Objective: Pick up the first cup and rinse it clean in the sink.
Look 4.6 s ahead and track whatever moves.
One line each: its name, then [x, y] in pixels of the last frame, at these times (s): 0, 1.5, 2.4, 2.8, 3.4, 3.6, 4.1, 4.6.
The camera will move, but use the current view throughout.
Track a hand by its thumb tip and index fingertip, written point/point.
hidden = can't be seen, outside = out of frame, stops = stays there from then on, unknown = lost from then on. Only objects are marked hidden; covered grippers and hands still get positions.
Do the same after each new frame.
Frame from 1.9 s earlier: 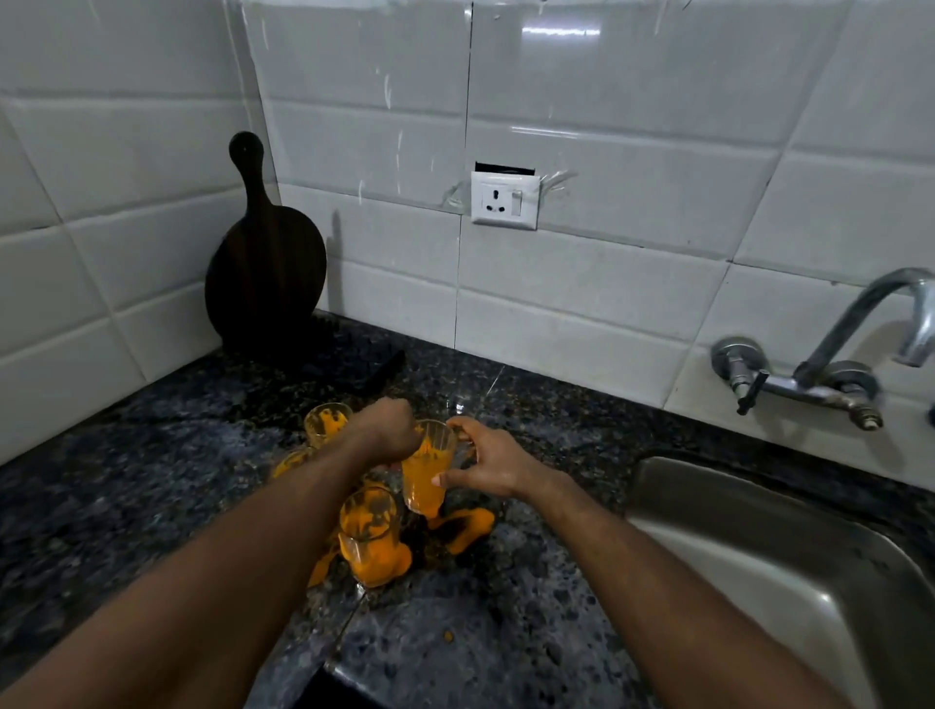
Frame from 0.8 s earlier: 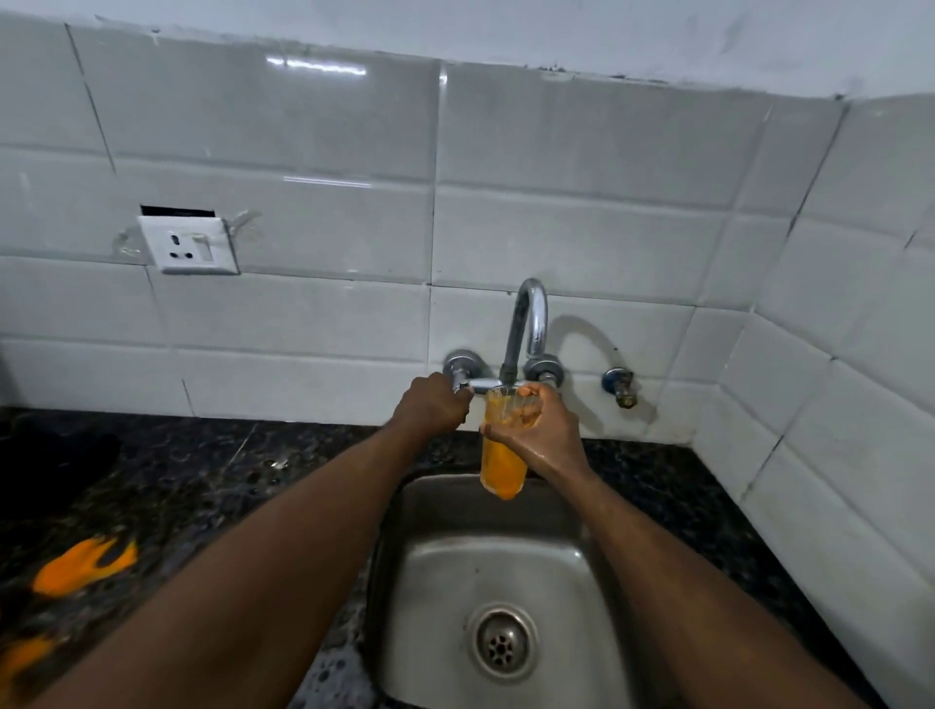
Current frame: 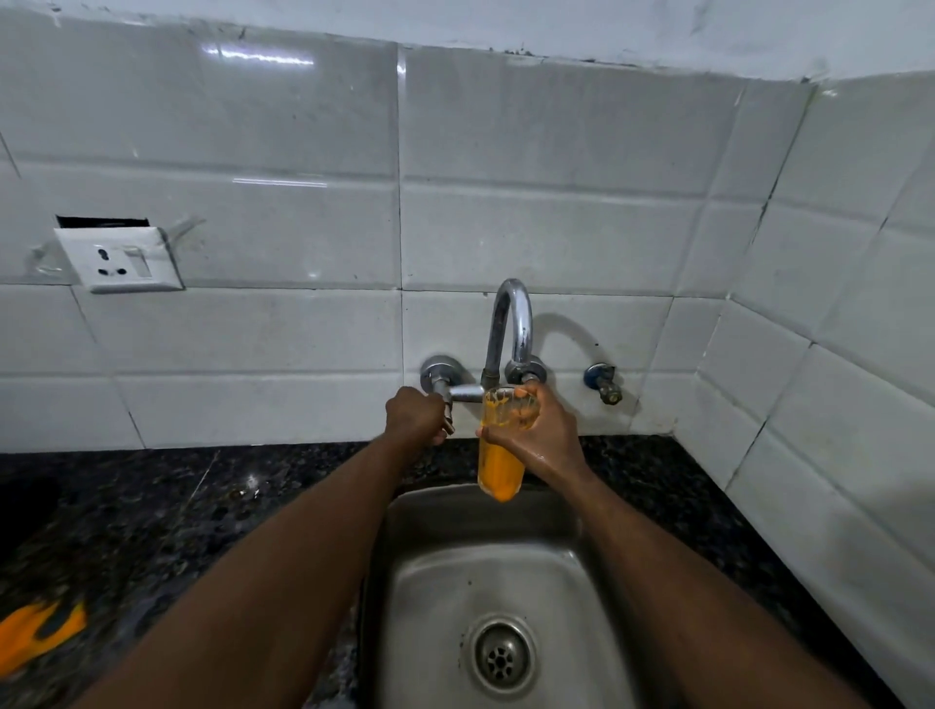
clear ribbed glass cup: [503, 446] [472, 488] [477, 470] [480, 472] [482, 461] [471, 459] [473, 453] [474, 447]
left hand: [434, 391]/[437, 417] [456, 458]/[462, 480] [450, 431]/[457, 447] [452, 436]/[460, 453] [451, 421]/[460, 431] [448, 411]/[448, 433] [442, 414]/[449, 434] [452, 397]/[453, 420]
right hand: [477, 433]/[513, 390] [513, 500]/[466, 483] [494, 507]/[454, 480] [496, 508]/[460, 480] [502, 496]/[473, 482] [493, 497]/[465, 473] [495, 466]/[465, 443] [502, 488]/[467, 457]

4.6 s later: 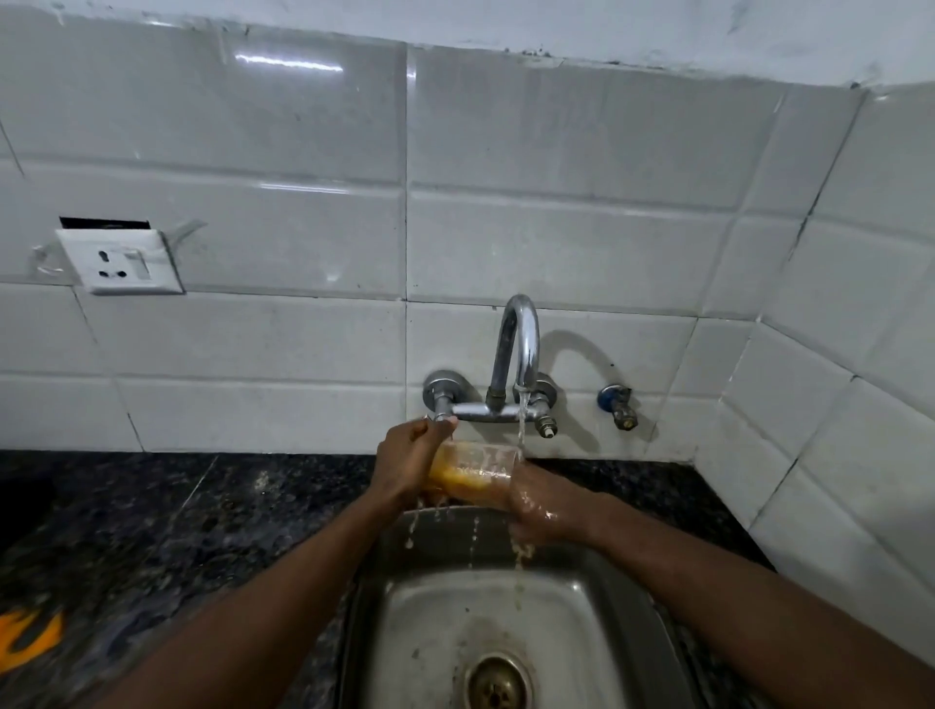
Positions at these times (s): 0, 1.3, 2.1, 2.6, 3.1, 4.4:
clear ribbed glass cup: [472, 474] [479, 458] stops
left hand: [451, 418]/[451, 444] [457, 408]/[453, 429] [442, 415]/[451, 444] [455, 411]/[454, 419] [453, 412]/[466, 451] [451, 408]/[457, 420]
right hand: [501, 520]/[465, 483] [507, 422]/[492, 452] [490, 406]/[489, 450] [501, 404]/[490, 431] [486, 404]/[494, 449] [488, 496]/[478, 434]

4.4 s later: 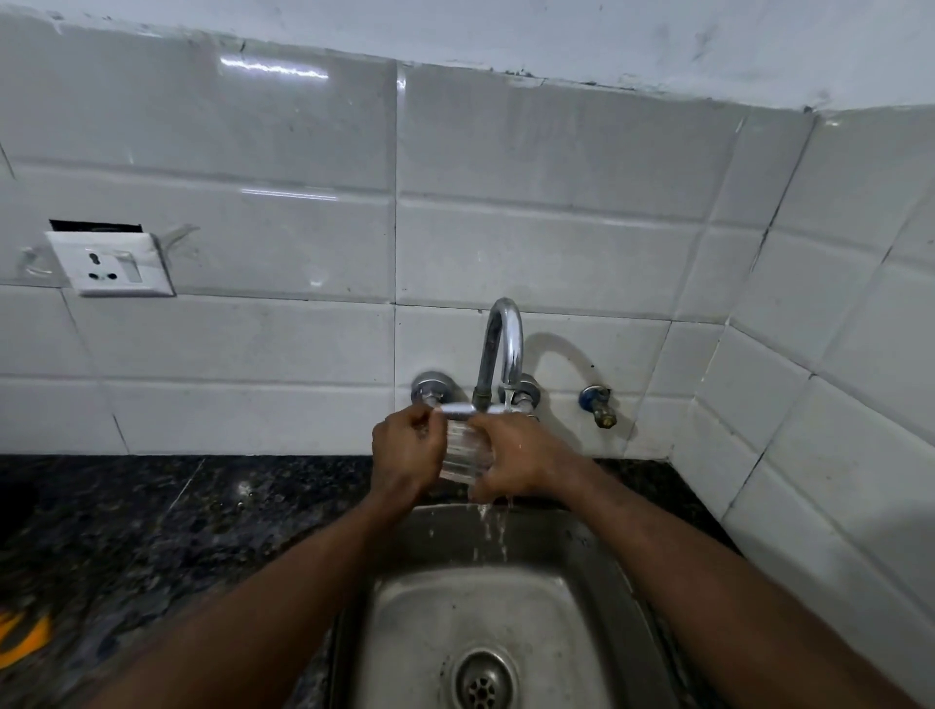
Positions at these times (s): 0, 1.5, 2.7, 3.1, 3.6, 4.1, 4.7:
clear ribbed glass cup: [463, 450] [484, 458] [490, 450] [477, 458] [479, 449] [488, 452] [502, 457]
left hand: [440, 406]/[446, 418] [484, 396]/[480, 423] [462, 441]/[474, 450] [445, 410]/[459, 434] [470, 398]/[472, 411] [482, 409]/[483, 418] [502, 406]/[495, 408]
right hand: [476, 489]/[466, 431] [470, 484]/[478, 428] [499, 389]/[500, 398] [476, 496]/[458, 426] [474, 483]/[471, 419] [480, 498]/[477, 439] [478, 485]/[483, 428]

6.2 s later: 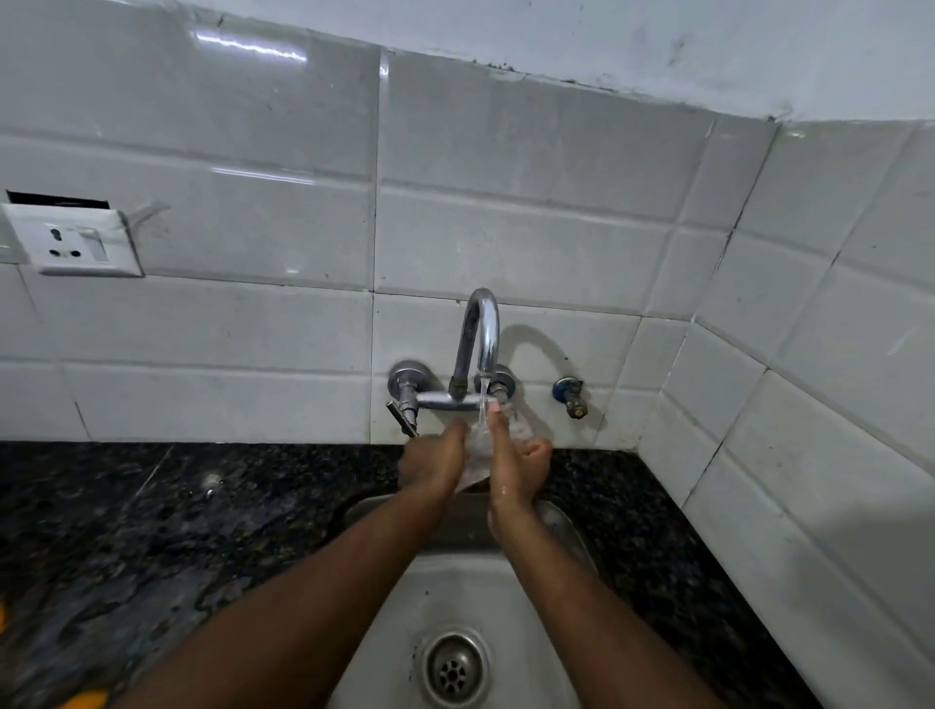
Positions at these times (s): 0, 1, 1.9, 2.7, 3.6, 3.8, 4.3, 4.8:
clear ribbed glass cup: [485, 447] [435, 445] [435, 460] [437, 456] [436, 460] [437, 452] [445, 457] [454, 459]
left hand: [470, 417]/[473, 450] [411, 412]/[417, 436] [402, 422]/[410, 440] [412, 416]/[417, 436] [403, 427]/[412, 444] [401, 419]/[415, 437] [426, 433]/[457, 454] [433, 391]/[419, 413]
right hand: [488, 412]/[505, 437] [432, 418]/[431, 442] [445, 492]/[401, 451] [450, 469]/[414, 446] [452, 475]/[424, 459] [426, 479]/[412, 466] [456, 404]/[463, 438] [454, 437]/[464, 433]

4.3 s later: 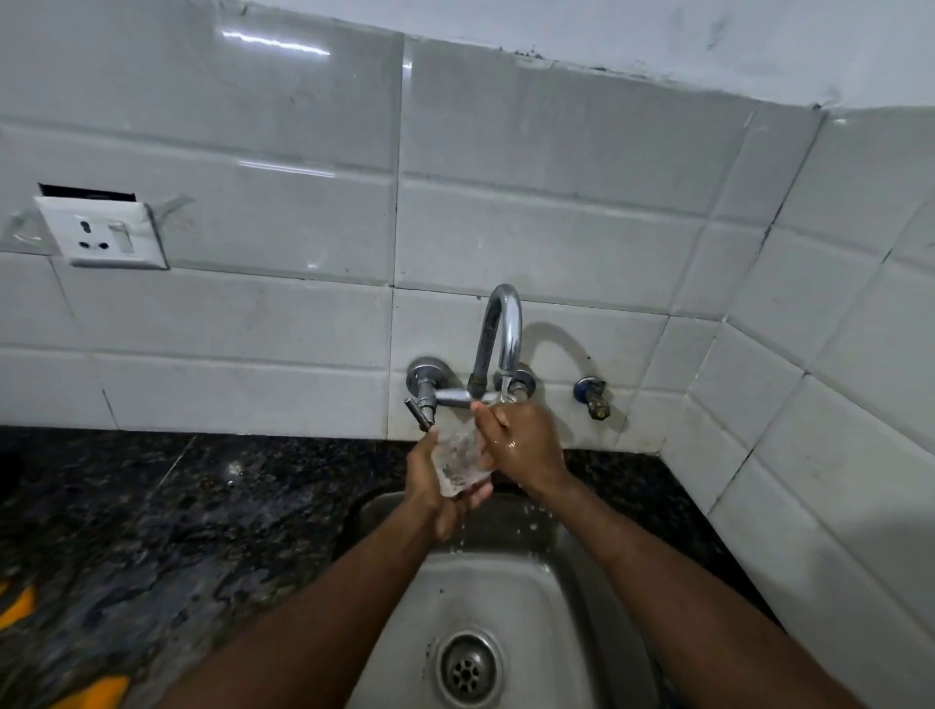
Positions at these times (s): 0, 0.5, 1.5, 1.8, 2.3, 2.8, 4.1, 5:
clear ribbed glass cup: [463, 456] [472, 458] [483, 446] [478, 447] [488, 450] [487, 458] [501, 485] [493, 459]
left hand: [444, 431]/[475, 453] [452, 388]/[438, 410] [466, 389]/[466, 420] [459, 391]/[457, 418] [488, 393]/[483, 406] [503, 389]/[491, 422] [516, 418]/[508, 426] [419, 397]/[421, 423]
right hand: [476, 402]/[482, 437] [473, 436]/[483, 432] [488, 476]/[488, 421] [484, 477]/[480, 415] [473, 485]/[480, 428] [458, 474]/[487, 410] [492, 473]/[496, 401] [463, 465]/[510, 410]

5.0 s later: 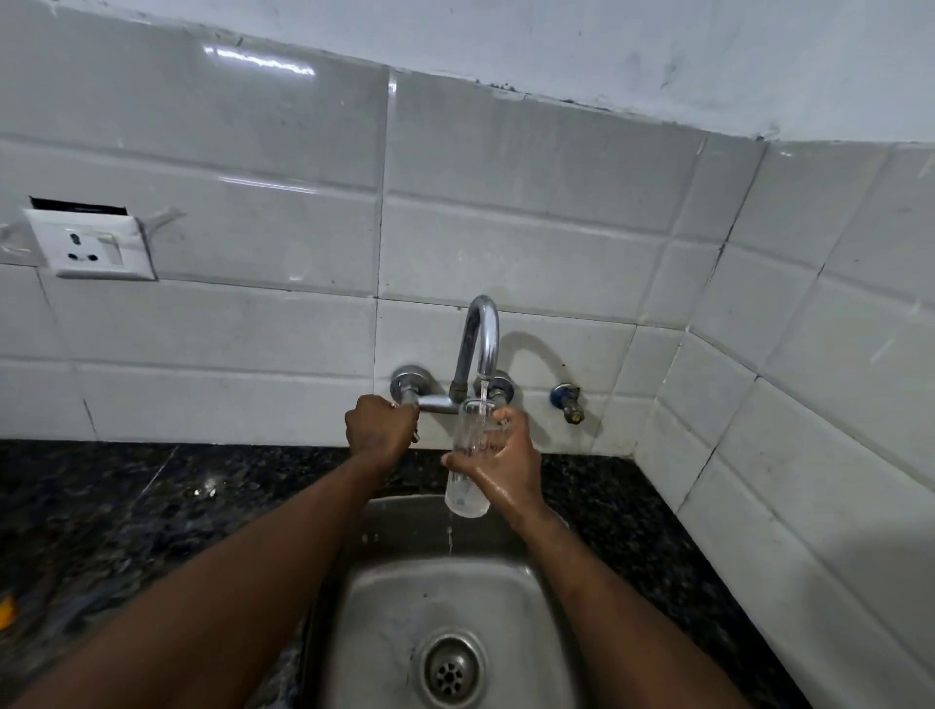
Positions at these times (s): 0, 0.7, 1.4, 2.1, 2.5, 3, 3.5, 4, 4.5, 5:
clear ribbed glass cup: [473, 459] [475, 448] [462, 484] [475, 475] [467, 490] [303, 443] outside outside outside outside
left hand: [402, 402]/[404, 427] [435, 442]/[472, 471] [457, 417]/[437, 416] [483, 382]/[470, 421] [412, 458]/[409, 464] [219, 461]/[208, 468] outside outside outside outside
right hand: [444, 465]/[489, 413] [450, 429]/[510, 413] [465, 468]/[472, 454] [453, 486]/[482, 447] [439, 502]/[469, 460] [268, 456]/[301, 422] outside outside outside outside

